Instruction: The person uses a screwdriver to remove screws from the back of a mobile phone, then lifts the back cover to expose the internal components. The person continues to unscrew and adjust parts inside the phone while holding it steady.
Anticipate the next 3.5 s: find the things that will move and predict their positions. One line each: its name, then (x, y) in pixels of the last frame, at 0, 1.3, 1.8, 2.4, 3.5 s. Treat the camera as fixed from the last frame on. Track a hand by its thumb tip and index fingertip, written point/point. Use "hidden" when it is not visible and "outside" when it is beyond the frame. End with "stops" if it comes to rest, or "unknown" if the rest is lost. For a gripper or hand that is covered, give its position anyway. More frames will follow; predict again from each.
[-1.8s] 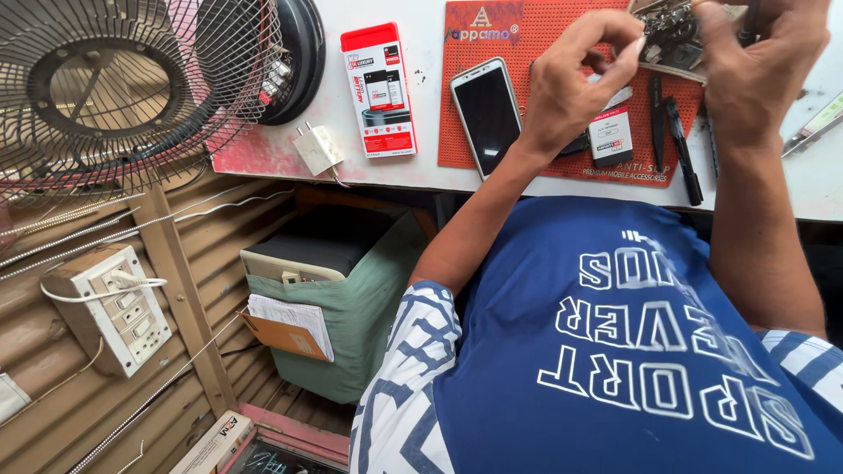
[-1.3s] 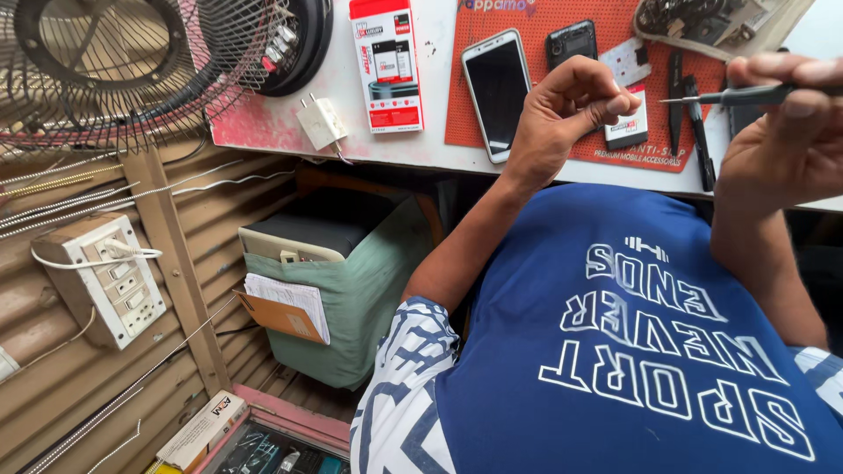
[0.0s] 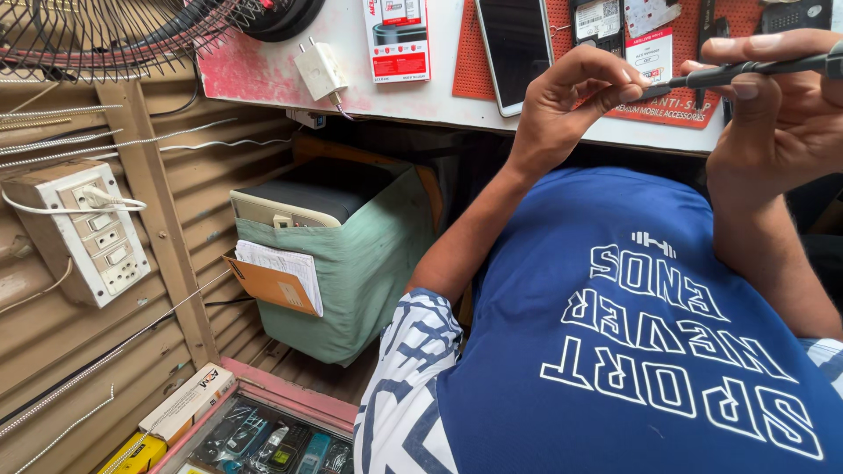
dark precision screwdriver: (751, 71) (669, 79) (662, 93) (667, 83) (661, 92)
left hand: (630, 98)/(628, 82) (616, 80)/(638, 57) (614, 88)/(606, 58) stops
right hand: (748, 65)/(757, 49) (644, 100)/(699, 90) (647, 100)/(701, 93) (650, 99)/(711, 89) (643, 91)/(700, 87)

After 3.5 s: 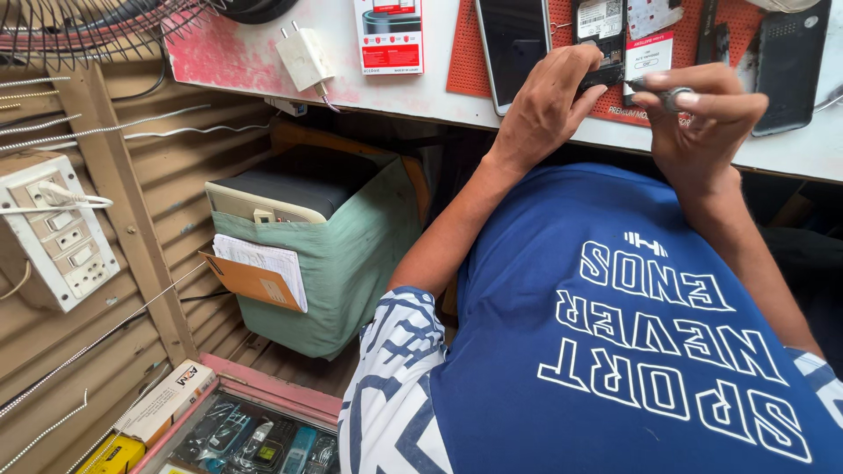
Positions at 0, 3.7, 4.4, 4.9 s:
dark precision screwdriver: (659, 92) outside (735, 55) (687, 70)
left hand: (607, 86)/(598, 55) outside (597, 62)/(609, 54) (585, 82)/(591, 71)
right hand: (640, 90)/(698, 90) outside (717, 53)/(797, 27) (662, 69)/(745, 51)

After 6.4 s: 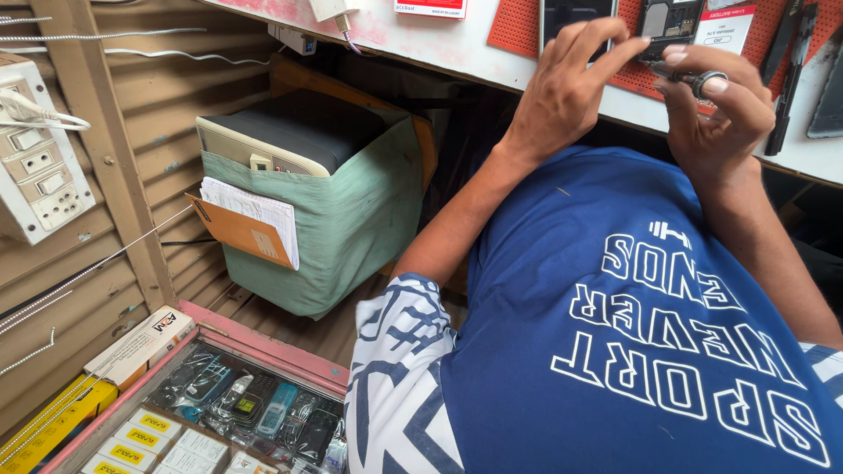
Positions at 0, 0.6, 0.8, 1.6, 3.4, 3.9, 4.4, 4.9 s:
dark precision screwdriver: (680, 75) (665, 83) (662, 87) (663, 79) outside outside outside outside
black phone with open back: (672, 17) (666, 22) (668, 24) (674, 16) hidden outside stops
left hand: (601, 67)/(646, 33) (615, 53)/(658, 12) (618, 55)/(657, 13) (656, 63)/(684, 14) unknown
right hand: (663, 78)/(713, 86) (645, 95)/(698, 88) (640, 93)/(692, 86) (663, 80)/(701, 84) outside outside outside outside

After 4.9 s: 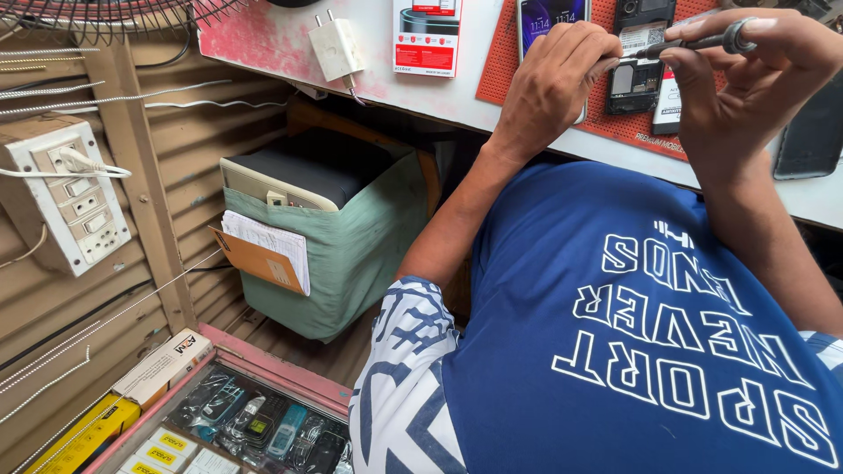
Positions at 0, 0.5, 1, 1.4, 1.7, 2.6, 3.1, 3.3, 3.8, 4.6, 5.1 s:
dark precision screwdriver: (688, 46) (665, 58) (652, 62) (643, 70) (635, 74) (630, 68) (630, 69) (634, 64) (624, 66) (644, 82) (654, 91)
black phone with open back: (640, 46) (640, 46) (640, 46) (640, 46) (640, 46) (633, 49) (638, 45) (633, 46) (636, 40) (635, 47) (625, 112)
left hand: (615, 61)/(614, 47) (595, 70)/(620, 50) (588, 76)/(612, 50) (582, 72)/(595, 50) (592, 97)/(597, 77) (633, 121)/(612, 9) (632, 119)/(616, 6) (635, 118)/(617, 6) (630, 116)/(616, 4) (620, 60)/(603, 54) (604, 109)/(598, 95)
right hand: (669, 57)/(747, 39) (647, 64)/(700, 54) (637, 68)/(684, 59) (634, 78)/(671, 65) (629, 74)/(668, 66) (626, 82)/(670, 71) (623, 74)/(663, 65) (624, 74)/(668, 63) (620, 71)/(663, 64) (671, 41)/(672, 5) (645, 102)/(645, 77)

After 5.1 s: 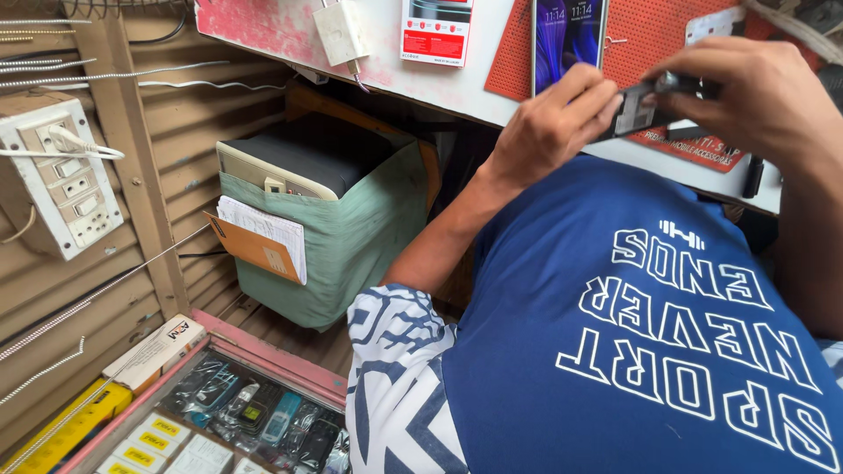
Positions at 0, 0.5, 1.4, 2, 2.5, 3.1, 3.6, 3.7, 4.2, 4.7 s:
dark precision screwdriver: (672, 87) (694, 176) (700, 173) (697, 214) (714, 207) (721, 150) (709, 141) (710, 145) outside outside
black phone with open back: (641, 108) (628, 176) (632, 175) (634, 132) (664, 121) (709, 50) (704, 46) (711, 43) (638, 41) (630, 48)
left hand: (620, 104)/(615, 89) (606, 177)/(618, 156) (615, 177)/(630, 153) (613, 126)/(629, 109) (636, 125)/(655, 95) (665, 97)/(702, 53) (674, 108)/(714, 77) (672, 106)/(713, 75) (619, 91)/(607, 6) (614, 93)/(612, 13)
right hand: (662, 98)/(663, 72) (644, 175)/(647, 151) (660, 180)/(661, 161) (648, 180)/(648, 153) (673, 156)/(676, 150) (704, 125)/(690, 65) (697, 113)/(715, 95) (694, 112)/(707, 82) (836, 47)/(829, 37) outside/(831, 30)

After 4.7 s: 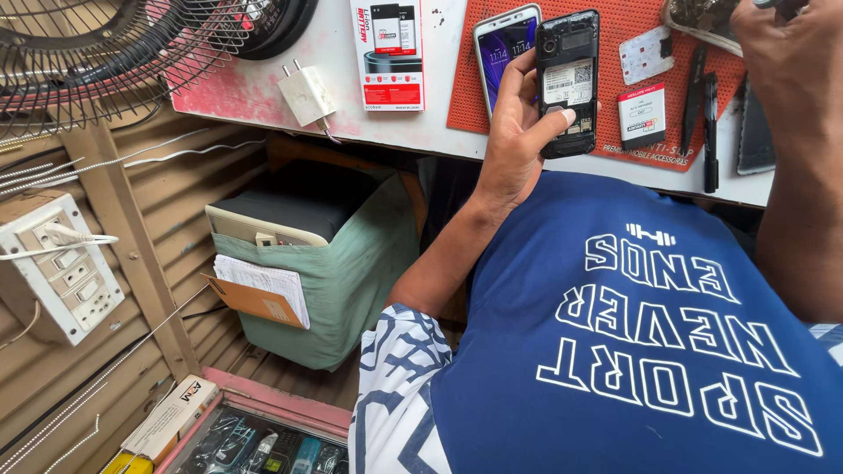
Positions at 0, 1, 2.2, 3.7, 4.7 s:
dark precision screwdriver: (780, 5) (718, 84) (725, 95) (726, 121) (701, 125)
black phone with open back: (568, 84) (602, 85) (613, 83) (602, 88) (598, 87)
left hand: (566, 118)/(551, 48) (621, 93)/(595, 41) (626, 96)/(605, 58) (624, 99)/(601, 57) (612, 93)/(594, 62)
right hand: (761, 17)/(751, 33) (674, 87)/(684, 79) (654, 98)/(664, 90) (736, 121)/(742, 103) (696, 139)/(756, 127)

